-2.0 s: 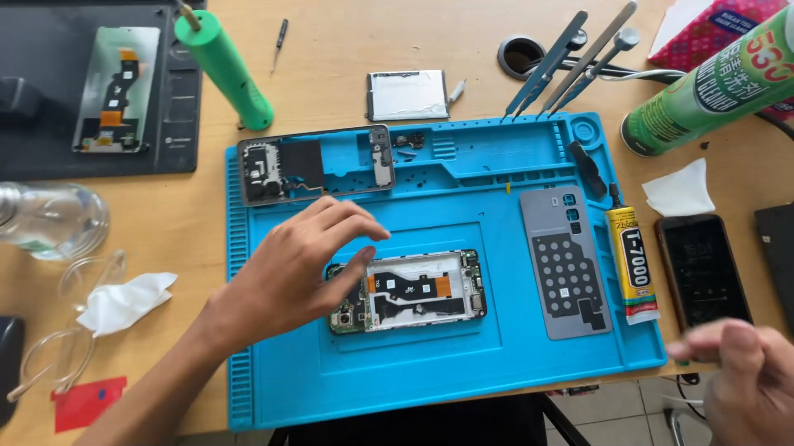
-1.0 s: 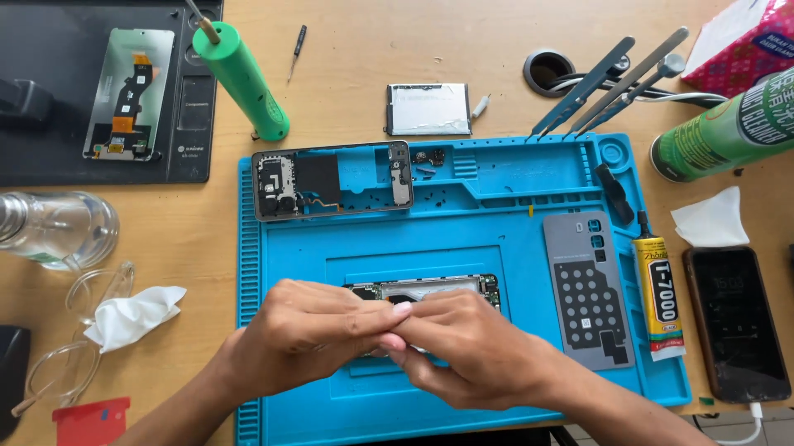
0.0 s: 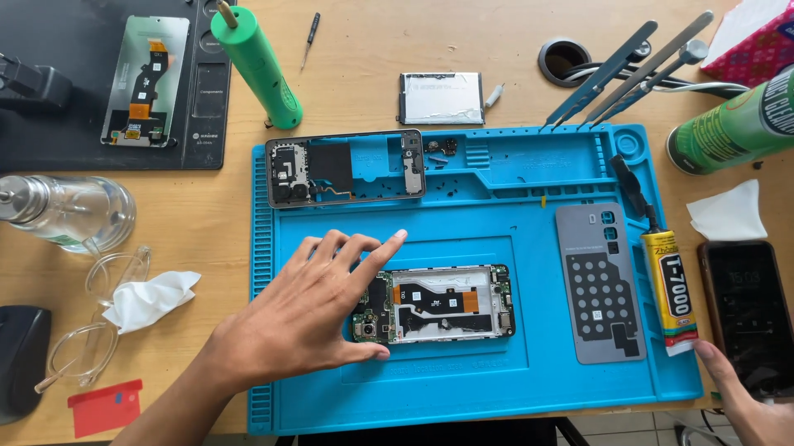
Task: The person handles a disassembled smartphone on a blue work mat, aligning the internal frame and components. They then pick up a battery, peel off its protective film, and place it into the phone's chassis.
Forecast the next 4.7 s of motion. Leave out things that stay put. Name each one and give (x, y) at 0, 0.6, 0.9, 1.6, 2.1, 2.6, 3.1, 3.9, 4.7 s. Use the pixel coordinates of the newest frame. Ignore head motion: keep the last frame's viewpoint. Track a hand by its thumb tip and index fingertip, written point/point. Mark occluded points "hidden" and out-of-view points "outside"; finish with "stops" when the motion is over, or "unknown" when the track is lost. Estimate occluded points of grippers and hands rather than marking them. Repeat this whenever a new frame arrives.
opened smartphone chassis with circuit boards and flex cables: (433, 305) (433, 305) (431, 305) (417, 296) (394, 289) (383, 302) (386, 308) (384, 308) (380, 314)
left hand: (390, 362)/(404, 233) (387, 355)/(409, 242) (390, 355)/(411, 245) (380, 327)/(388, 207) (414, 311)/(404, 265) (406, 311)/(393, 281) (408, 320)/(396, 286) (409, 321)/(396, 285) (403, 329)/(395, 293)
right hand: (700, 336)/(704, 333) (735, 344)/(750, 333) (539, 340)/(539, 276) (423, 286)/(416, 274) (423, 283)/(423, 264) (420, 314)/(417, 298) (422, 315)/(421, 295) (421, 313)/(419, 296) (422, 322)/(423, 306)

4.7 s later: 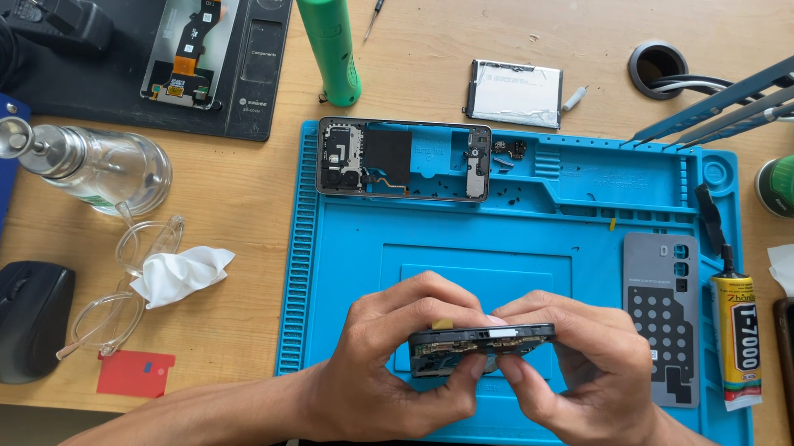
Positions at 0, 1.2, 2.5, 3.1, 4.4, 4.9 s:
opened smartphone chassis with circuit boards and flex cables: (471, 352) (472, 350) (479, 363) (481, 366) (482, 359) (479, 359)
left hand: (485, 366)/(487, 327) (485, 364)/(485, 329) (487, 375)/(493, 343) (489, 375)/(500, 344) (489, 376)/(497, 337) (489, 371)/(495, 337)
right hand: (498, 354)/(496, 334) (494, 353)/(495, 336) (493, 367)/(491, 346) (500, 372)/(494, 347) (498, 365)/(495, 341) (496, 365)/(495, 343)

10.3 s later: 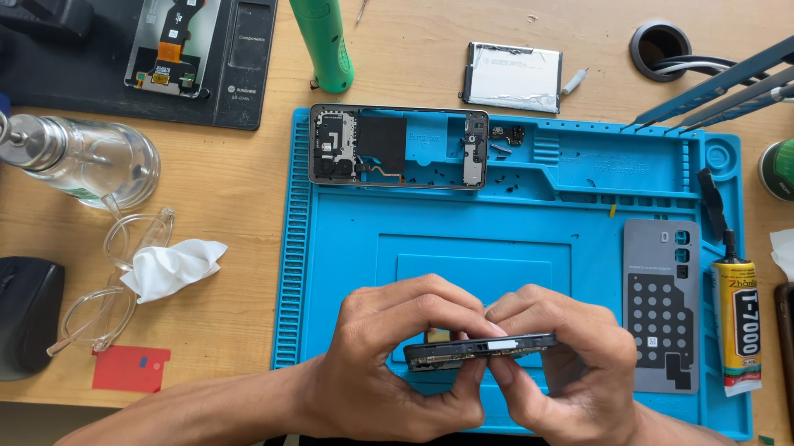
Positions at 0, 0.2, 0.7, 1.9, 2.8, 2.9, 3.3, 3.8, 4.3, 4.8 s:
opened smartphone chassis with circuit boards and flex cables: (474, 353) (474, 351) (445, 312) (498, 326) (520, 317) (520, 308) (502, 269) (525, 276) (533, 285) (531, 297)
left hand: (486, 365)/(493, 333) (485, 359)/(493, 330) (466, 308)/(467, 263) (448, 338)/(409, 293) (449, 313)/(436, 279) (439, 301)/(423, 265) (429, 265)/(410, 238) (450, 286)/(447, 244) (448, 295)/(449, 261) (434, 301)/(446, 271)
right hand: (488, 359)/(487, 338) (487, 354)/(486, 339) (470, 327)/(463, 298) (543, 352)/(550, 304) (557, 350)/(587, 275) (555, 340)/(598, 261) (554, 302)/(587, 247) (559, 290)/(595, 241) (564, 296)/(603, 258) (558, 308)/(607, 278)

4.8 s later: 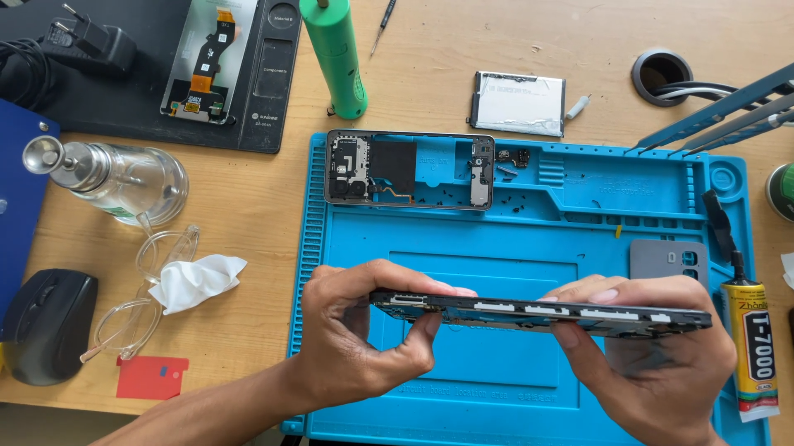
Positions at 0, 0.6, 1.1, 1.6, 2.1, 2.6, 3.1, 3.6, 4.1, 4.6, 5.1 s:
opened smartphone chassis with circuit boards and flex cables: (533, 316) (530, 299) (521, 298) (517, 291) (556, 297) (533, 294) (542, 283) (529, 310) (528, 318) (520, 277) (521, 293)
left hand: (440, 318)/(451, 290) (440, 307)/(449, 268) (439, 304)/(447, 264) (453, 295)/(451, 263) (481, 341)/(478, 285) (490, 372)/(500, 307) (486, 345)/(507, 313) (487, 346)/(494, 306) (486, 348)/(495, 314) (487, 343)/(503, 302) (501, 337)/(514, 290)
right hand: (562, 327)/(609, 299) (563, 311)/(606, 278) (559, 310)/(600, 276) (558, 305)/(592, 270) (582, 275)/(609, 230) (559, 274)/(580, 236) (573, 314)/(590, 244) (498, 348)/(499, 309) (497, 347)/(492, 312) (511, 345)/(517, 263) (501, 323)/(518, 261)

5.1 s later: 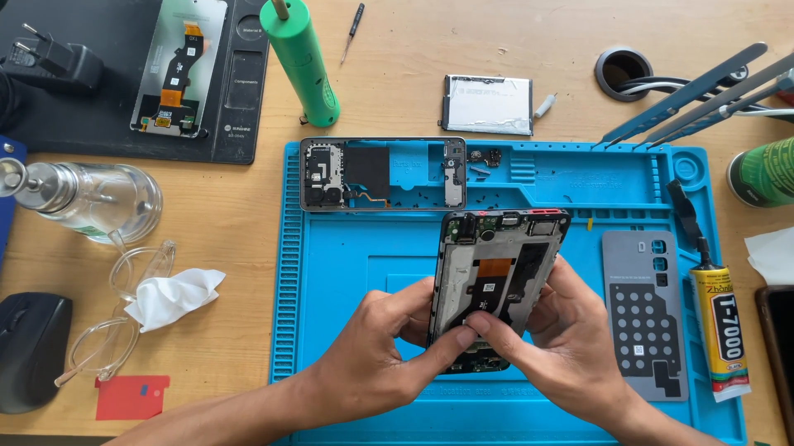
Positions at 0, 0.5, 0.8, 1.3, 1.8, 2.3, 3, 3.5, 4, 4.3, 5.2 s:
opened smartphone chassis with circuit boards and flex cables: (494, 290) (497, 292) (499, 297) (506, 311) (507, 318) (504, 323) (500, 354) (483, 370) (483, 377) stops
left hand: (474, 334)/(487, 287) (474, 337)/(486, 296) (474, 341)/(489, 300) (477, 354)/(488, 322) (480, 361)/(490, 334) (481, 364)/(495, 338) (485, 382)/(481, 341) (446, 339)/(446, 324) (446, 334)/(442, 328) (448, 330)/(440, 325) (451, 323)/(437, 327)
right hand: (477, 321)/(492, 258) (480, 318)/(493, 259) (483, 315)/(493, 256) (499, 307)/(503, 268) (510, 297)/(501, 277) (510, 296)/(496, 281) (522, 307)/(525, 275) (495, 340)/(500, 303) (486, 335)/(483, 304) (481, 330)/(476, 299) (475, 332)/(470, 302)

